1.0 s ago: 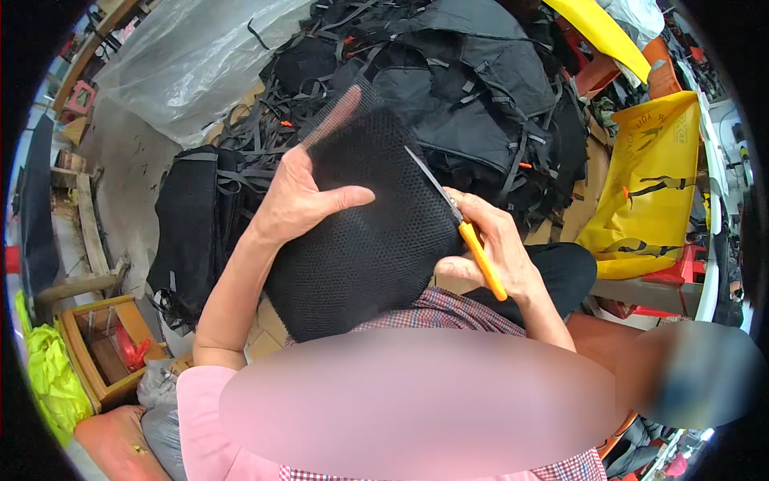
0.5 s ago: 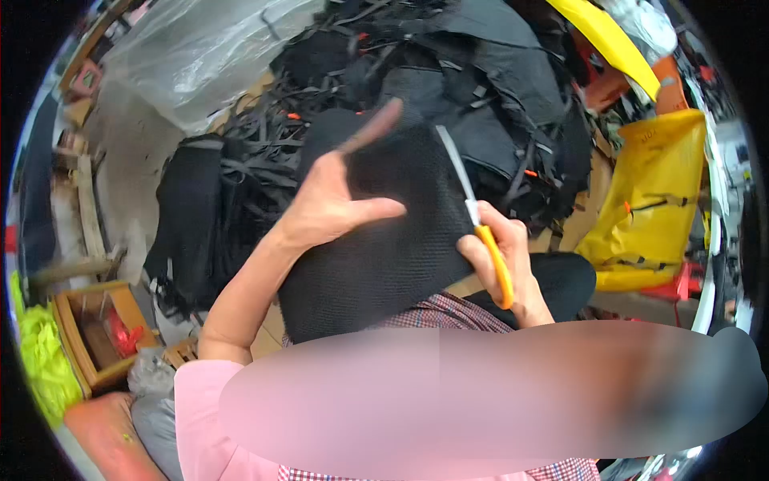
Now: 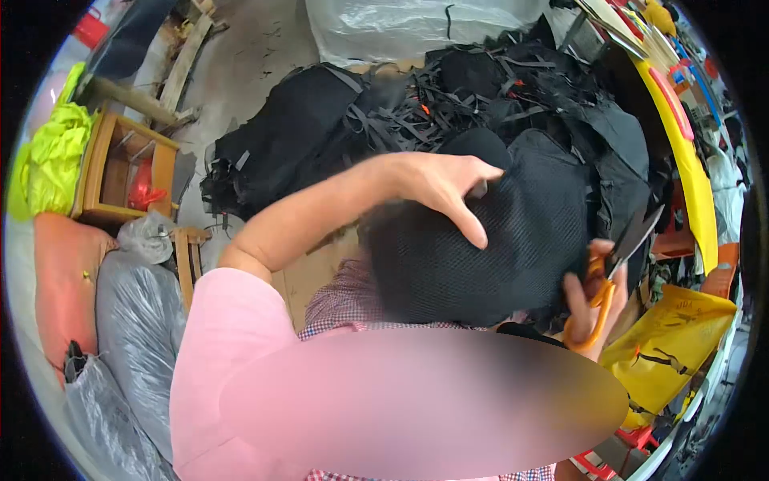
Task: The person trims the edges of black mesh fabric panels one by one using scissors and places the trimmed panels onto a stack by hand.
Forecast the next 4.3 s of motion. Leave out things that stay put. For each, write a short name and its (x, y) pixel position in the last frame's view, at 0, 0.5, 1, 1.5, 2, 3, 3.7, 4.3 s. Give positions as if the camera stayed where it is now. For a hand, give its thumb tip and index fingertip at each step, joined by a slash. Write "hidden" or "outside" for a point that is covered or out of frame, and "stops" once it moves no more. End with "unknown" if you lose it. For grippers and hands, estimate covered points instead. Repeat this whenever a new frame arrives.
orange-handled scissors: (609, 279) (608, 218) (547, 256) (536, 257) (571, 288) (599, 329) (619, 279) (589, 404)
black mesh fabric panel: (475, 247) (193, 51) (283, 135) (291, 138) stops
black mesh panel with straps: hidden hidden hidden hidden hidden (639, 146) (637, 159) (672, 320)
dark gray backpack piece: (553, 168) (553, 168) (553, 168) (553, 168) (553, 168) hidden hidden (551, 88)
left hand: (489, 244)/(520, 193) (166, 59)/(154, 53) (244, 164)/(229, 163) (303, 188)/(284, 150) (493, 118)/(492, 120) unknown
right hand: (568, 274)/(591, 244) (593, 194)/(598, 178) (538, 241)/(539, 231) (524, 243)/(529, 239) (573, 275)/(564, 270) (607, 315)/(608, 306) (611, 273)/(631, 269) (608, 402)/(612, 390)

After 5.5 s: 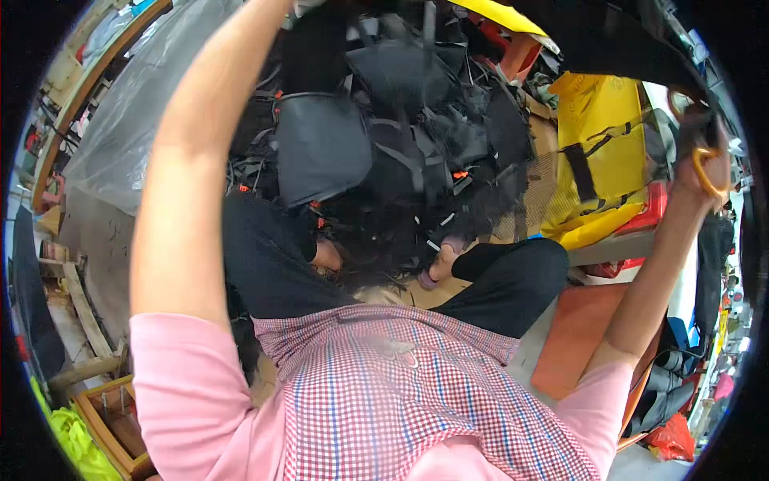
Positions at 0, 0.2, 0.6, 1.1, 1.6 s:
orange-handled scissors: (700, 150) (646, 133) (660, 136) (575, 95) (540, 93)
black mesh panel with straps: (589, 48) (529, 55) (587, 139) (465, 138) (341, 57)
dark gray backpack piece: (322, 144) (314, 172) stops
left hand: outside (350, 48)/(356, 44) (438, 152)/(446, 154) (261, 93)/(334, 123) (180, 79)/(216, 59)
right hand: (706, 120)/(704, 104) (662, 108)/(666, 102) (677, 96)/(665, 74) (582, 38)/(565, 18) outside

